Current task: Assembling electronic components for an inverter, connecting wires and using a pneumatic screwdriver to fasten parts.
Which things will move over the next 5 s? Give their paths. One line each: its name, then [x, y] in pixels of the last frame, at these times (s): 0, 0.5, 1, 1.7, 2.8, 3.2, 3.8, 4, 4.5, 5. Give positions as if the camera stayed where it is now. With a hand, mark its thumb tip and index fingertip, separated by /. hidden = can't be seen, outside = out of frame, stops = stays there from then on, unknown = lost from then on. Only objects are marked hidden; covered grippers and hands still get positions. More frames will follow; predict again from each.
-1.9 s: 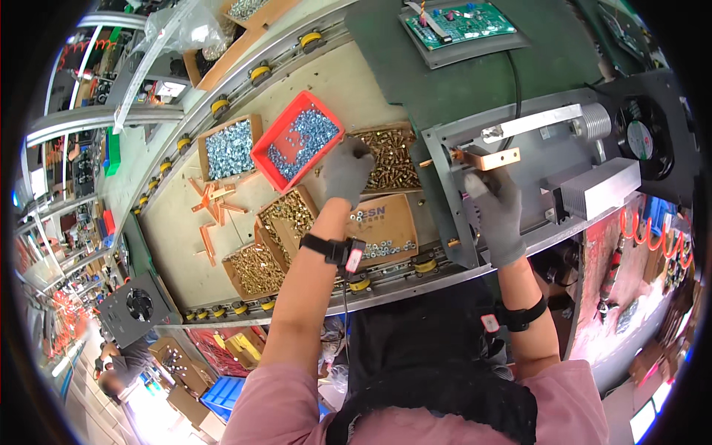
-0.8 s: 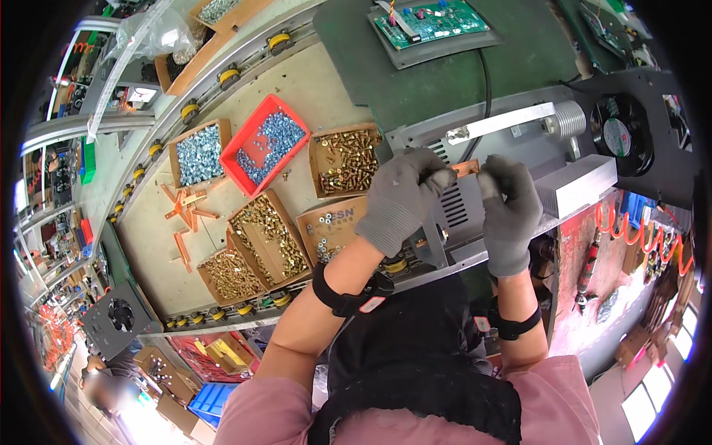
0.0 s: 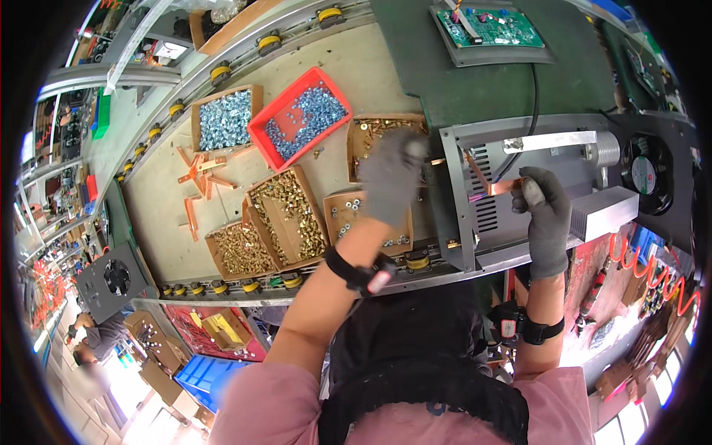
bent copper busbar: [493, 188] [487, 183] [507, 183] [489, 178] [509, 142] [496, 146] stops
brass bolt: hidden [412, 157] hidden hidden hidden [504, 146] stops
red pneumatic screwdriver: [586, 300] [586, 300] [586, 300] [586, 300] [586, 300] [586, 300] [586, 300] [602, 285] [610, 287] [689, 292]
left hand: [418, 148]/[415, 137] [406, 157]/[407, 151] [488, 197]/[492, 183] [478, 178]/[469, 168] [493, 142]/[470, 140] [451, 139]/[440, 133] [375, 234]/[377, 226] [369, 224]/[368, 220] [336, 255]/[333, 235] [454, 224]/[466, 204]
right hand: [527, 181]/[521, 172] [522, 185]/[517, 175] [513, 188]/[509, 173] [510, 179]/[506, 169] [527, 134]/[519, 144] [532, 144]/[519, 141] [566, 279]/[564, 266] [594, 291]/[598, 287] [608, 282]/[607, 280] unknown

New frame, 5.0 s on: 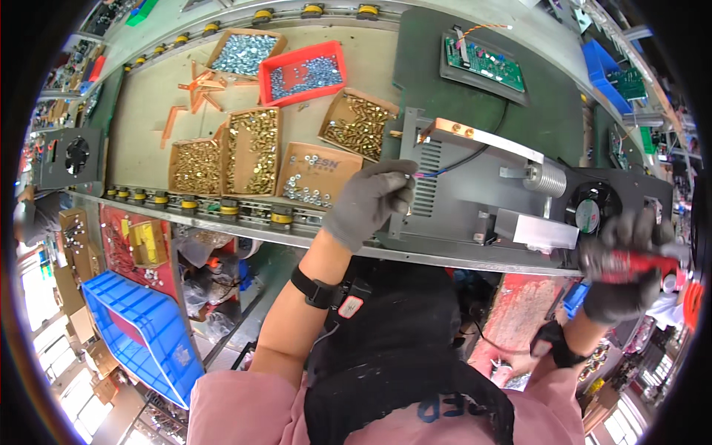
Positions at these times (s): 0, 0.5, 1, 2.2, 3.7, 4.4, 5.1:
red pneumatic screwdriver: [632, 264] [543, 100] [524, 98] [541, 98] [542, 101] [539, 82] [541, 95]
left hand: [395, 174]/[410, 165] [450, 146]/[449, 142] [448, 146]/[445, 139] [453, 142]/[462, 140] [419, 82]/[415, 82] [436, 95]/[439, 90] [460, 152]/[470, 148]
right hand: [653, 281]/[653, 228] [550, 95]/[549, 54] [516, 98]/[525, 58] [530, 97]/[539, 59] [540, 102]/[544, 66] [539, 86]/[544, 61] [542, 90]/[541, 54]

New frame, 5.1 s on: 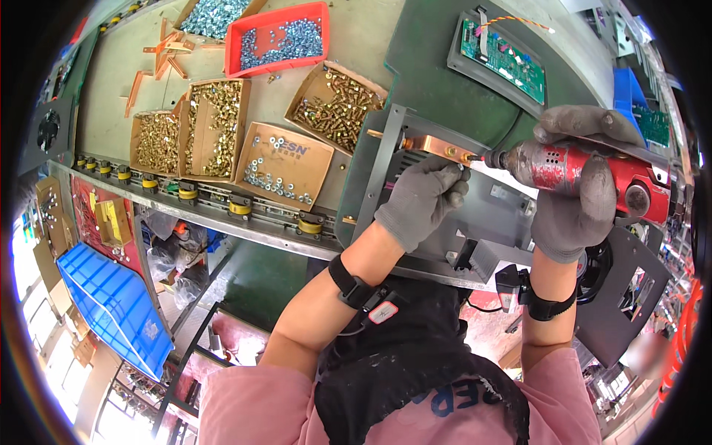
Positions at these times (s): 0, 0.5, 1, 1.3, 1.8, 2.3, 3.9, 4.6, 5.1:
red pneumatic screwdriver: [587, 175] [578, 185] [578, 198] [571, 213] [586, 195] [570, 338] hidden hidden hidden
silver pneumatic wrench with long socket shaft: hidden hidden hidden hidden hidden hidden [672, 169] [535, 182] [529, 180]
left hand: [451, 169]/[464, 165] [451, 164]/[463, 158] [447, 169]/[462, 161] [446, 166]/[461, 158] [394, 189]/[375, 141] [377, 184]/[353, 144] [432, 166]/[410, 100] [432, 155]/[408, 112] [436, 162]/[409, 112]
right hand: [592, 168]/[608, 112] [576, 171]/[602, 113] [574, 183]/[601, 135] [554, 195]/[586, 164] [559, 155]/[579, 145] [570, 335]/[597, 317] unknown

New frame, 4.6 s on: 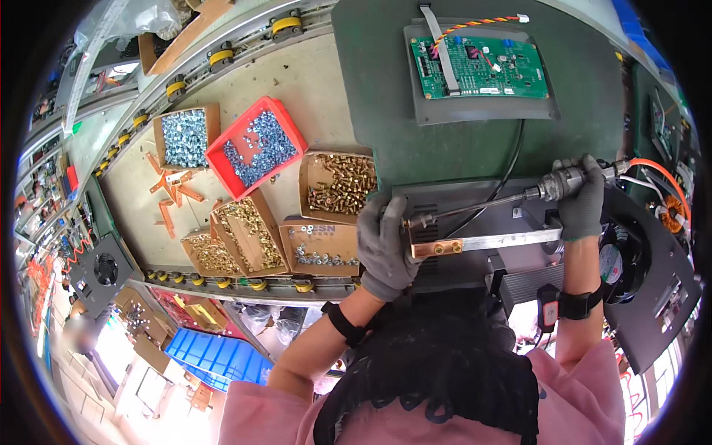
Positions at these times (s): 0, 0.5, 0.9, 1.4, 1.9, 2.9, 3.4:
silver pneumatic wrench with long socket shaft: [560, 184] [555, 176] [546, 155] [612, 171] hidden hidden hidden
gray inverter chassis with fan: [534, 254] [534, 254] [534, 254] [534, 254] [534, 254] [453, 251] [466, 205]
green work pallet: [478, 150] [478, 150] [478, 150] [478, 150] [478, 150] [416, 131] [320, 197]
left hand: [431, 236]/[397, 196] [434, 246]/[397, 195] [426, 223]/[408, 191] [415, 222]/[394, 192] [392, 217]/[376, 197] [263, 255]/[243, 240] outside
right hand: [585, 157]/[580, 157] [577, 149]/[565, 150] [569, 132]/[560, 130] [649, 151]/[643, 150] unknown

